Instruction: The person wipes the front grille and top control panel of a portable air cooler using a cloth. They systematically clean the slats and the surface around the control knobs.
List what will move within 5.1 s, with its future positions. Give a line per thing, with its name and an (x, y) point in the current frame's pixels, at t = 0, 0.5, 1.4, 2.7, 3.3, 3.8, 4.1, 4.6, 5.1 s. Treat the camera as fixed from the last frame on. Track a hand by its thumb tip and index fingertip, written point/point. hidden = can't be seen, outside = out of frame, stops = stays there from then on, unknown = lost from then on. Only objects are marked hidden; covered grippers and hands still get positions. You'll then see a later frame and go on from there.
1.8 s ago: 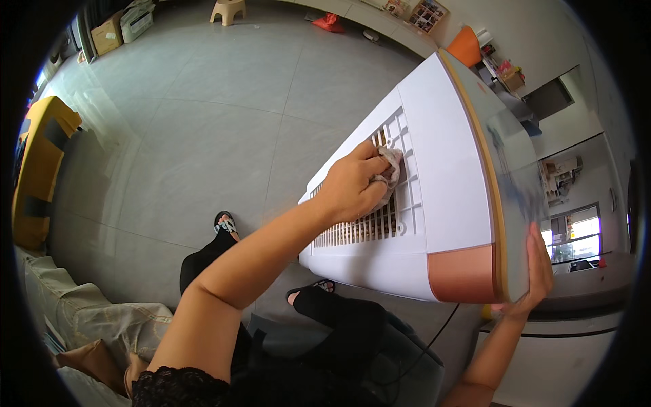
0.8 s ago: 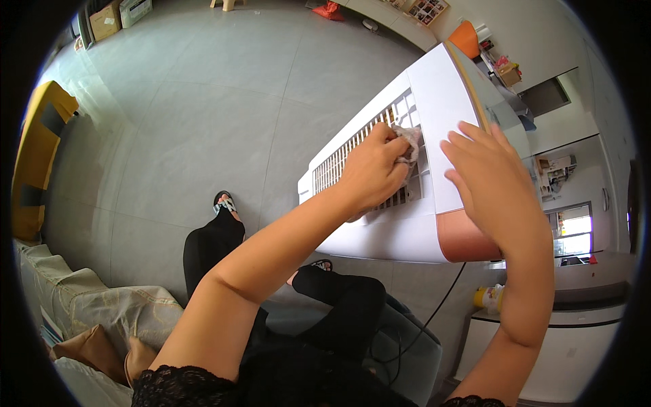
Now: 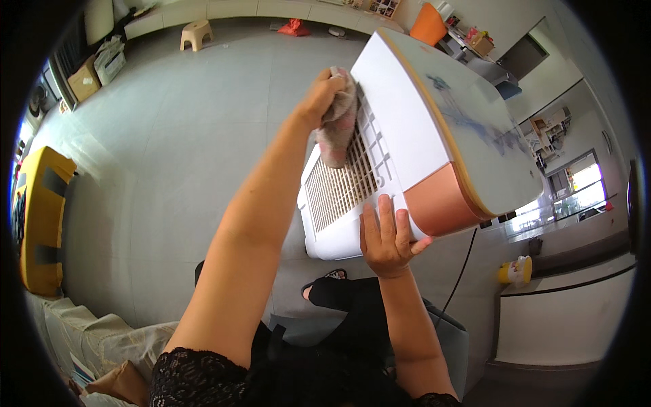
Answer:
white portable air cooler: (402, 153) (404, 144) (404, 168) (404, 168) (404, 168) (404, 168) (402, 171) (401, 169) (397, 163)
gray and pink cleaning cloth: (339, 115) (323, 124) (376, 179) (345, 252) (357, 239) (391, 197) (400, 196) (386, 191) (380, 190)
left hand: (343, 80)/(347, 76) (320, 93)/(329, 84) (377, 209)/(385, 186) (332, 250)/(332, 222) (354, 248)/(355, 201) (392, 207)/(408, 195) (397, 208)/(410, 197) (383, 200)/(390, 191) (378, 195)/(382, 184)
right hand: (370, 214)/(371, 206) (390, 223)/(398, 211) (378, 231)/(381, 214) (378, 220)/(372, 222) (362, 246)/(369, 225) (491, 188)/(506, 179) (482, 172)/(488, 164) (479, 173)/(489, 164) (408, 219)/(410, 201)

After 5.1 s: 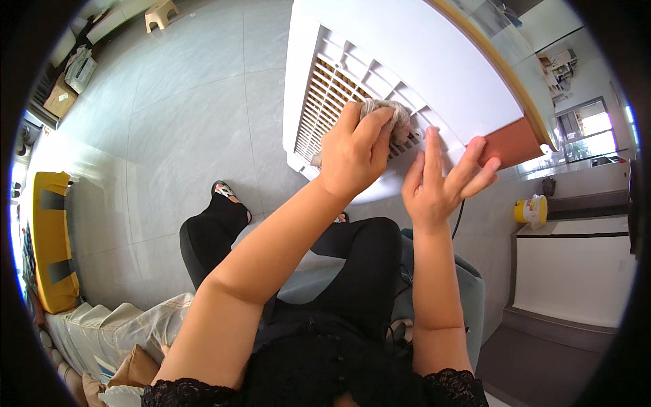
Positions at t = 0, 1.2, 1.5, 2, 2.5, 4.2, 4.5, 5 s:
gray and pink cleaning cloth: (387, 119) (382, 95) (386, 99) (418, 126) (415, 123) (331, 83) (336, 73) (339, 69)
left hand: (384, 125)/(389, 111) (391, 106)/(394, 93) (394, 113)/(405, 102) (424, 147)/(433, 133) (412, 148)/(427, 132) (335, 76)/(333, 65) (341, 81)/(344, 69) (339, 82)/(350, 72)
right hand: (425, 153)/(426, 130) (419, 153)/(418, 134) (417, 153)/(417, 134) (415, 159)/(421, 146) (424, 163)/(423, 168) (425, 160)/(420, 155) (422, 158)/(415, 154) (419, 156)/(411, 155)

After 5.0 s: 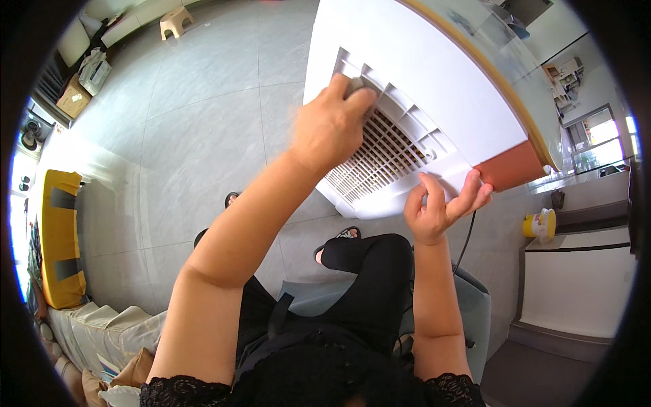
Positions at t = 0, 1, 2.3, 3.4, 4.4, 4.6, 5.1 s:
gray and pink cleaning cloth: (359, 95) (351, 110) (400, 135) (339, 116) (361, 107) (353, 155) (362, 147)
left hand: (359, 108)/(369, 98) (354, 105)/(363, 96) (399, 144)/(408, 135) (326, 96)/(323, 98) (369, 115)/(357, 105) (360, 153)/(351, 148) (370, 161)/(365, 143)

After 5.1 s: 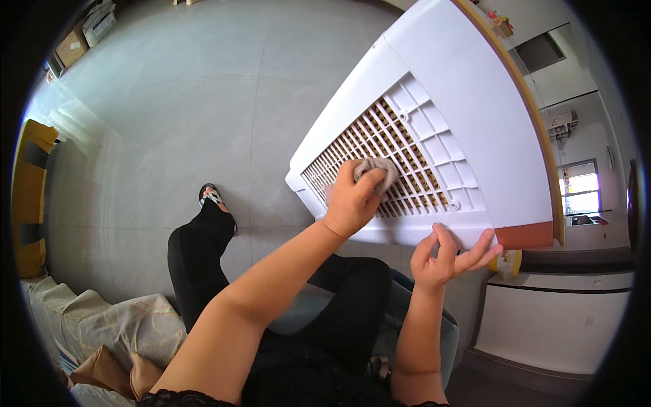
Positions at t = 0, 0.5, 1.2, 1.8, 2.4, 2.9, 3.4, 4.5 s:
gray and pink cleaning cloth: (377, 175) (383, 216) (362, 179) (363, 194) (376, 207) (337, 184) (336, 204) (350, 216)
left hand: (380, 191)/(384, 173) (379, 229)/(397, 211) (359, 172)/(345, 160) (366, 189)/(361, 177) (374, 214)/(380, 202) (334, 152)/(331, 149) (326, 175)/(322, 172) (338, 174)/(352, 177)

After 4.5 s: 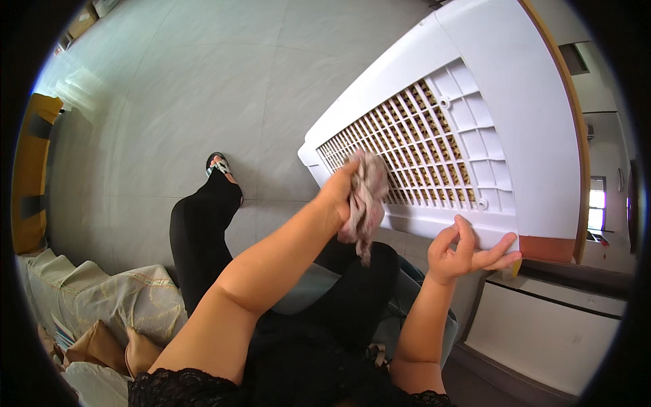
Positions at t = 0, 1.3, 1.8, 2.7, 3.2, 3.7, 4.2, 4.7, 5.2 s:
gray and pink cleaning cloth: (366, 198) (344, 177) (332, 177) (380, 221) (415, 212) (406, 213) (438, 223) (396, 207) (398, 159)
left hand: (357, 152)/(372, 157) (337, 170)/(330, 169) (332, 179)/(327, 170) (384, 210)/(378, 213) (413, 225)/(425, 203) (406, 225)/(424, 209) (426, 238)/(450, 220) (390, 221)/(414, 206) (390, 171)/(413, 153)
right hand: (465, 226)/(461, 218) (461, 227)/(457, 219) (461, 225)/(461, 217) (461, 233)/(456, 224) (480, 253)/(480, 239) (477, 252)/(476, 238) (477, 258)/(484, 250) (483, 271)/(500, 263) (477, 264)/(496, 258)

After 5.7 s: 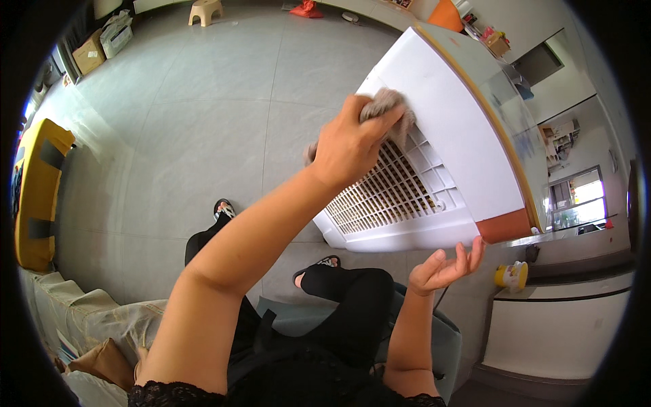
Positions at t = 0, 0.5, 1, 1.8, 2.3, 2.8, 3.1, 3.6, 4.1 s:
white portable air cooler: (432, 153) (432, 153) (432, 153) (432, 153) (432, 153) (432, 153) (432, 133) (433, 133) (419, 123)
gray and pink cleaning cloth: (389, 112) (416, 74) (395, 48) (332, 134) (348, 200) (428, 279) (476, 257) (500, 203) (475, 182)
left hand: (383, 128)/(404, 106) (400, 99)/(433, 78) (397, 72)/(399, 38) (331, 134)/(333, 129) (341, 168)/(351, 187) (448, 286)/(482, 225) (495, 230)/(527, 194) (449, 180)/(493, 131) (394, 113)/(428, 45)
right hand: (444, 253)/(459, 242) (441, 252)/(459, 242) (443, 253)/(461, 243) (439, 247)/(458, 236) (436, 258)/(458, 247) (437, 283)/(442, 269) (478, 264)/(483, 253) (484, 211)/(505, 203) (456, 201)/(476, 188)

